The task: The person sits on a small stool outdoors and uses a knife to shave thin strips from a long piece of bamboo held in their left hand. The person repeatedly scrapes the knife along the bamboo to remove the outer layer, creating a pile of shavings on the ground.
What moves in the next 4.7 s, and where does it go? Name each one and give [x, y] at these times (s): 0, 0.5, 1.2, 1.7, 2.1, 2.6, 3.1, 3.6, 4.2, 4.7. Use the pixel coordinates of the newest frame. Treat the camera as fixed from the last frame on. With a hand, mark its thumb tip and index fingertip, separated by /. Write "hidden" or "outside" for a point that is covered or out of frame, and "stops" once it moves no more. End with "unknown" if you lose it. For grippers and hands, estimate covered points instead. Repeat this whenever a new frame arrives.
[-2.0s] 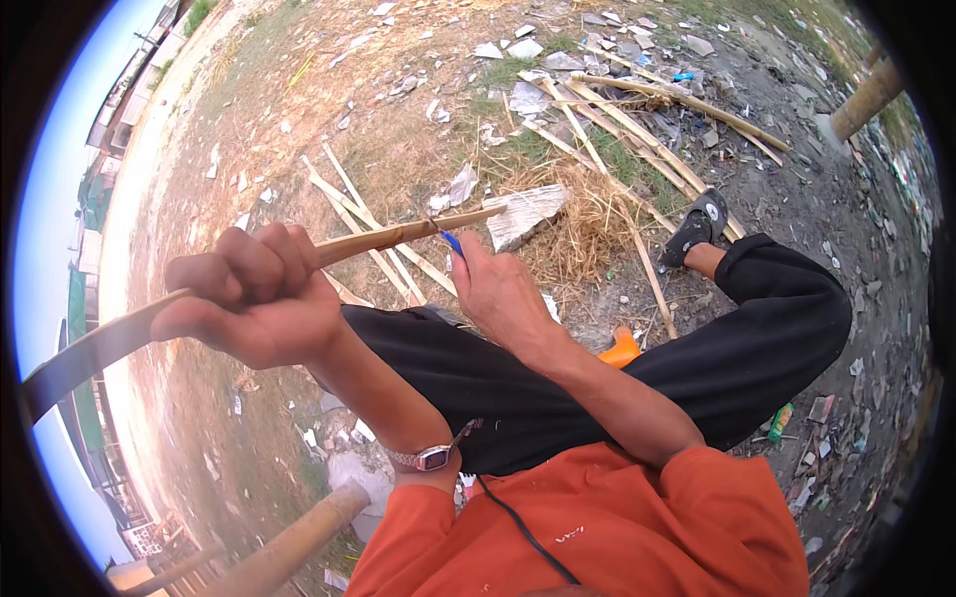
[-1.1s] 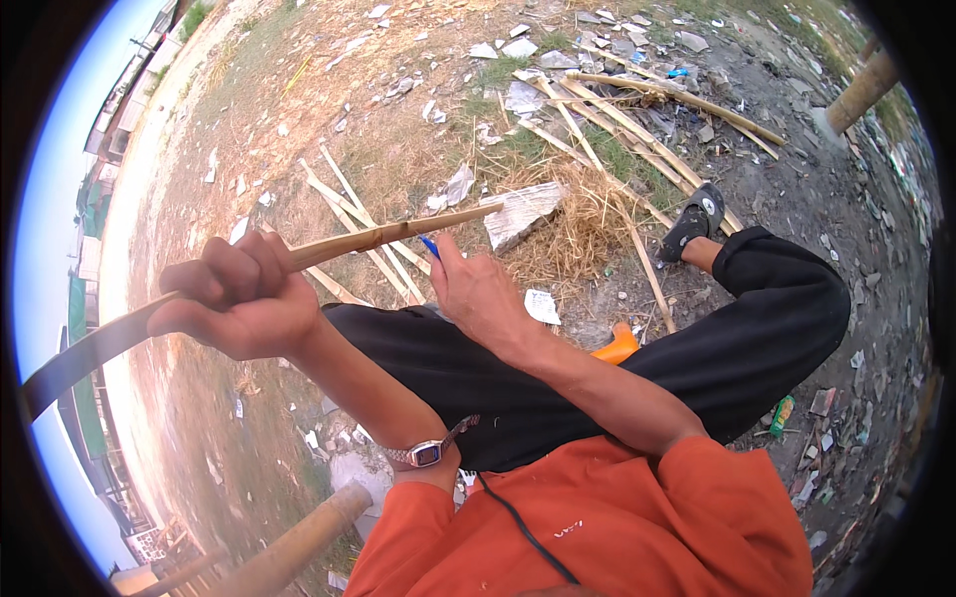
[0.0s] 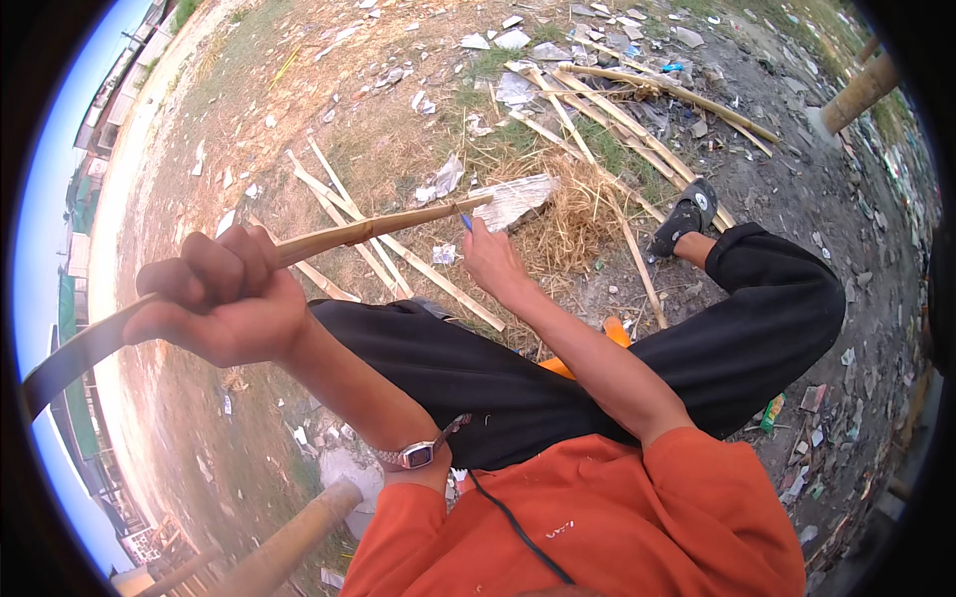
blue-handled knife: [466, 222] [480, 228] [475, 223] [479, 218] [560, 215] [415, 252] [417, 249] [444, 242] [450, 227] [481, 223]
left hand: [127, 339]/[199, 295] [126, 338]/[200, 297] [115, 342]/[189, 309] [113, 339]/[186, 312] [117, 333]/[187, 309] [140, 390]/[204, 330] [139, 380]/[203, 332] [135, 370]/[200, 322] [133, 367]/[201, 317] [133, 357]/[203, 307]
right hand: [465, 233]/[476, 231] [485, 241]/[492, 242] [486, 234]/[493, 235] [492, 230]/[498, 230] [539, 215]/[546, 214] [431, 269]/[445, 268] [427, 273]/[442, 270] [449, 262]/[463, 260] [456, 249]/[470, 250] [479, 235]/[489, 235]

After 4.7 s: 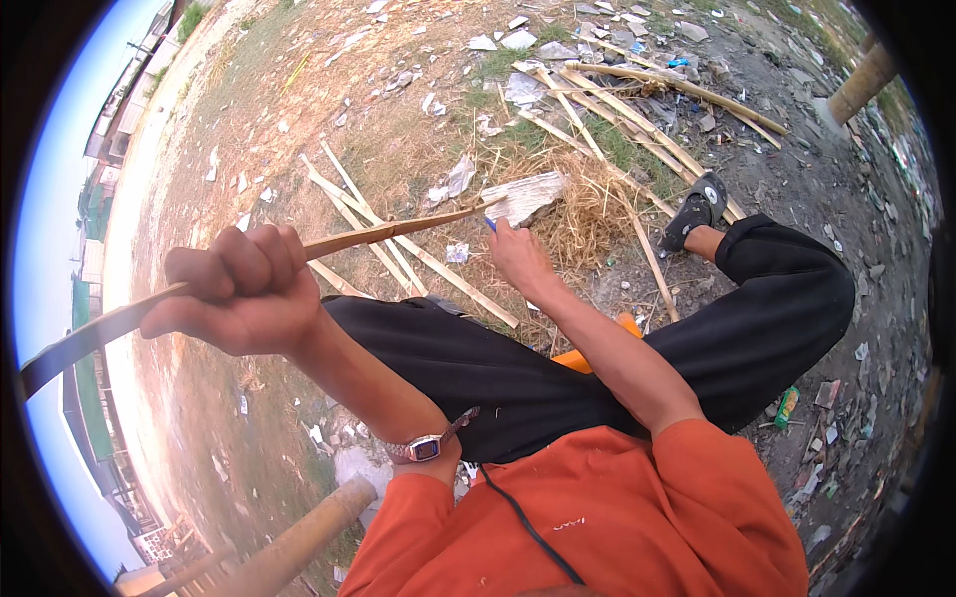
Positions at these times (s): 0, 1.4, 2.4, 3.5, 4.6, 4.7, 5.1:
long bamboo strip: [366, 236] [363, 224] [373, 207] [374, 211] [363, 205] [360, 206] [346, 214]
blue-handled knife: [490, 222] [505, 223] [443, 227] [464, 217] [499, 214] [500, 212] [538, 202]
left hand: [152, 341]/[221, 296] [131, 338]/[205, 295] [130, 295]/[209, 256] [130, 287]/[212, 277] [131, 287]/[206, 280] [130, 288]/[203, 279] [134, 311]/[199, 272]
right hand: [488, 234]/[498, 235] [513, 231]/[520, 232] [451, 241]/[463, 239] [479, 227]/[487, 229] [508, 222]/[512, 220] [511, 222]/[514, 219] [539, 211]/[547, 217]

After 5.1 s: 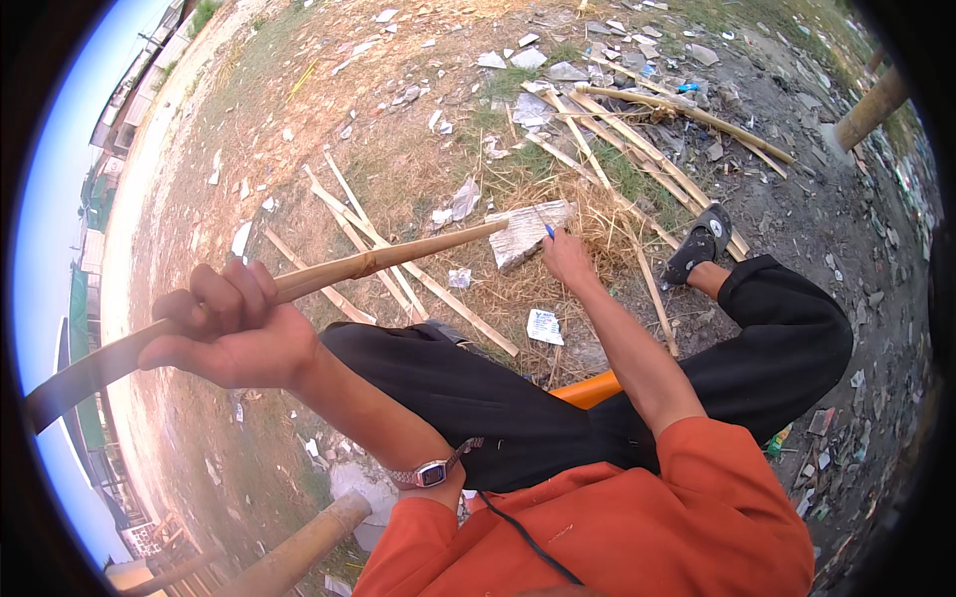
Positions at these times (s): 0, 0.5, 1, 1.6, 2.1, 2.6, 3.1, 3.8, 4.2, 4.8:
long bamboo strip: [358, 266] [352, 289] [341, 293] [367, 258] [385, 290] [391, 282] [396, 282] [444, 263] [442, 258] [401, 267]
blue-handled knife: [548, 230] [504, 233] [551, 228] [491, 229] [438, 271] [438, 262] [490, 262] [509, 262] [494, 261] [512, 258]
left hand: [138, 365]/[204, 322] [154, 381]/[214, 335] [156, 392]/[208, 348] [160, 308]/[181, 252] [191, 381]/[227, 318] [185, 370]/[228, 314] [185, 369]/[238, 306] [184, 403]/[255, 354] [177, 400]/[249, 345] [156, 355]/[215, 325]
right hand: [549, 239]/[557, 244] [506, 240]/[514, 238] [553, 230]/[558, 229] [498, 247]/[505, 250] [448, 289]/[460, 285] [452, 280]/[464, 277] [495, 281]/[507, 282] [513, 277]/[522, 279] [496, 278]/[507, 279] [514, 272]/[523, 274]

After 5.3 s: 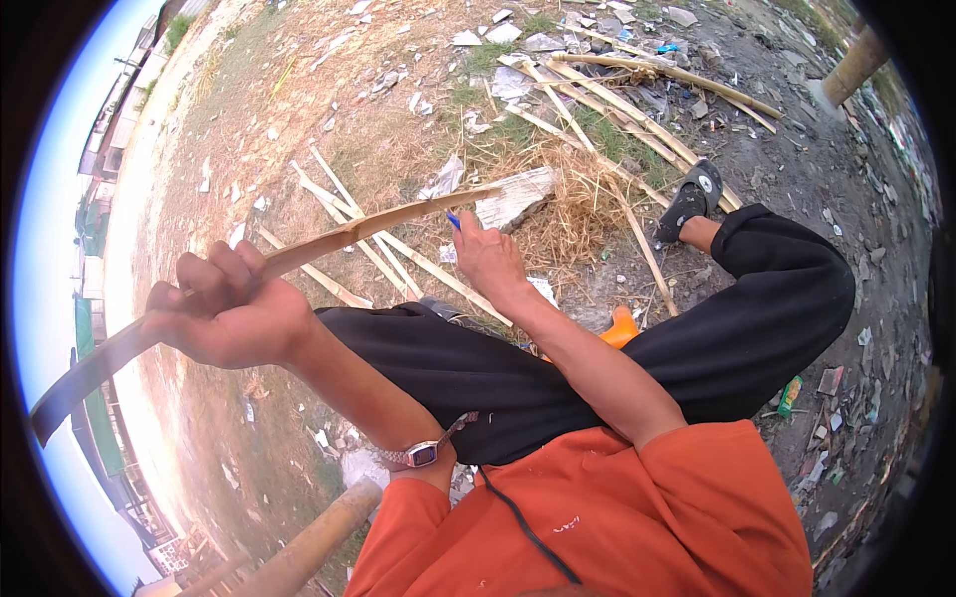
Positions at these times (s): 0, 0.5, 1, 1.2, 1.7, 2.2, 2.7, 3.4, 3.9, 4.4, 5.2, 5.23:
long bamboo strip: [344, 236] [341, 234] [349, 222] [348, 232] [359, 220] [379, 197] [374, 200] [371, 204] [354, 209] [359, 204] stops
blue-handled knife: [454, 221] [525, 232] [436, 218] [483, 221] [509, 208] [481, 200] [494, 200] [498, 194] [525, 224] [510, 207] [493, 197] [497, 198]
left hand: [137, 333]/[190, 303] [141, 318]/[187, 272] [137, 320]/[184, 277] [131, 323]/[189, 289] [138, 308]/[194, 274] [138, 310]/[194, 257] [134, 302]/[189, 259] [136, 317]/[197, 266] [129, 293]/[186, 270] [134, 287]/[183, 257] [136, 297]/[194, 251] [135, 296]/[195, 250]
right hand: [458, 230]/[470, 231] [530, 245]/[538, 248] [446, 230]/[456, 229] [488, 231]/[495, 232] [510, 223]/[519, 228] [495, 212]/[500, 214] [506, 214]/[508, 210] [509, 211]/[508, 205] [519, 211]/[514, 225] [506, 214]/[509, 211] stops

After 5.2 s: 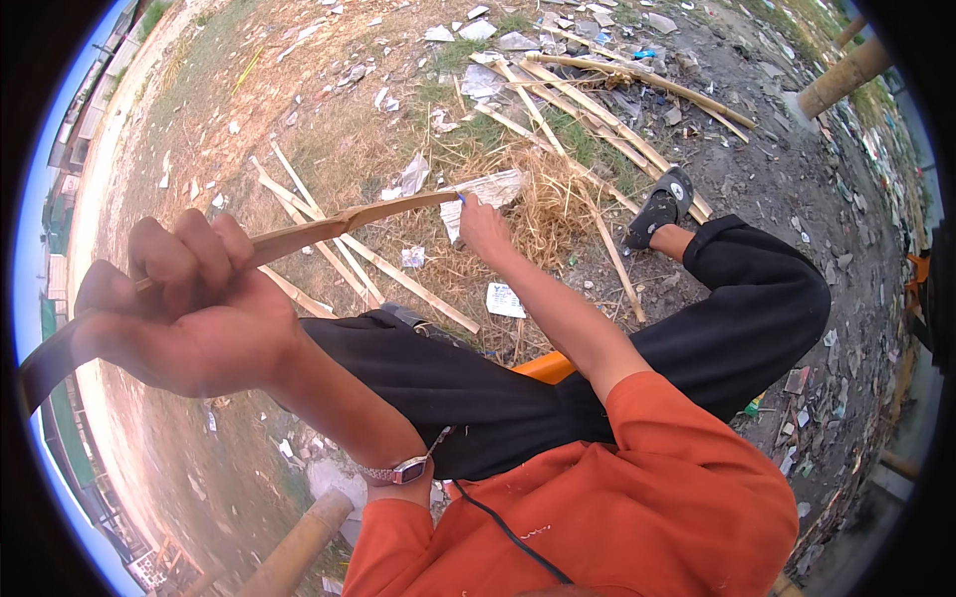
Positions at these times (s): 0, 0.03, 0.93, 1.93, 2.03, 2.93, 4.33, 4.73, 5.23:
long bamboo strip: [333, 227] [336, 225] [333, 214] [342, 206] [335, 205] [320, 217] [363, 225] [351, 238] [332, 252]
blue-handled knife: [462, 199] [466, 200] [497, 222] [505, 205] [506, 208] [509, 183] [438, 233] [426, 233] [455, 221]
left hand: [78, 349]/[137, 285] [77, 349]/[138, 285] [72, 346]/[124, 298] [71, 303]/[134, 300] [77, 316]/[140, 329] [67, 345]/[121, 293] [128, 459]/[183, 400] [123, 444]/[175, 392] [122, 436]/[167, 387]
right hand: [470, 211]/[474, 209] [474, 211]/[479, 208] [504, 224]/[513, 225] [504, 203]/[511, 206] [506, 200]/[512, 205] [506, 186]/[507, 200] [445, 256]/[454, 255] [441, 247]/[451, 247] [461, 238]/[469, 236]

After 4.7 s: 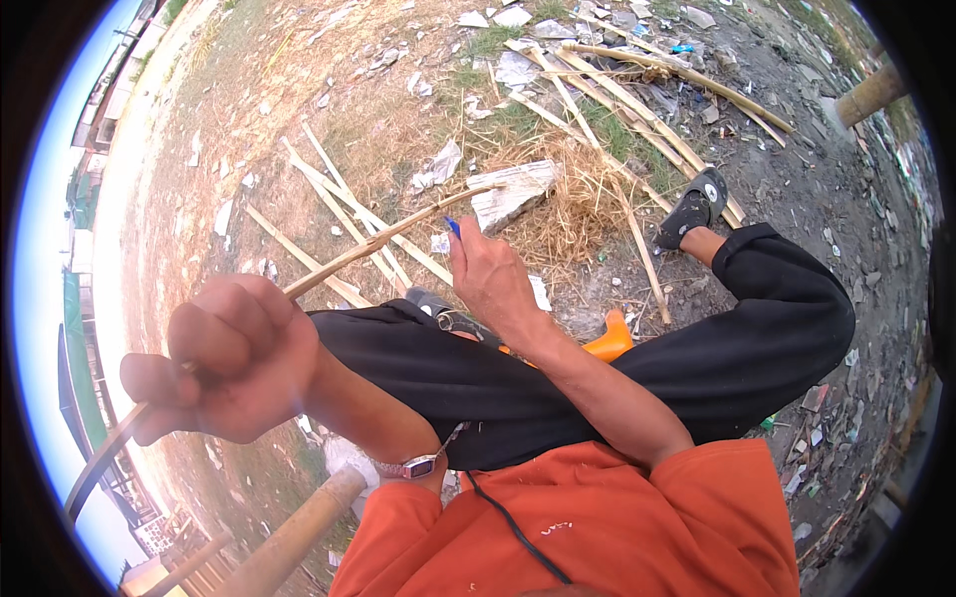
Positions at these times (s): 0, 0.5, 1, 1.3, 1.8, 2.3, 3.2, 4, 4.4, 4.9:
long bamboo strip: [367, 246] [348, 261] [349, 256] [356, 241] [359, 239] [353, 247] [376, 238] [376, 262] [380, 243] [374, 252]
blue-handled knife: [453, 227] [483, 215] [521, 222] [457, 210] [513, 210] [444, 225] [443, 243] [492, 240] [463, 237] [478, 232]
left hand: [145, 441]/[196, 393] [145, 431]/[188, 388] [139, 429]/[187, 379] [130, 415]/[178, 368] [126, 416]/[178, 363] [137, 437]/[182, 387] [153, 461]/[204, 406] [162, 472]/[212, 423] [152, 460]/[208, 402] [147, 449]/[202, 390]
right hand: [467, 242]/[477, 242] [488, 233]/[496, 231] [523, 238]/[529, 238] [464, 218]/[473, 218] [515, 217]/[523, 219] [450, 245]/[463, 242] [458, 265]/[471, 262] [504, 257]/[514, 258] [469, 256]/[483, 252] [482, 246]/[495, 247]

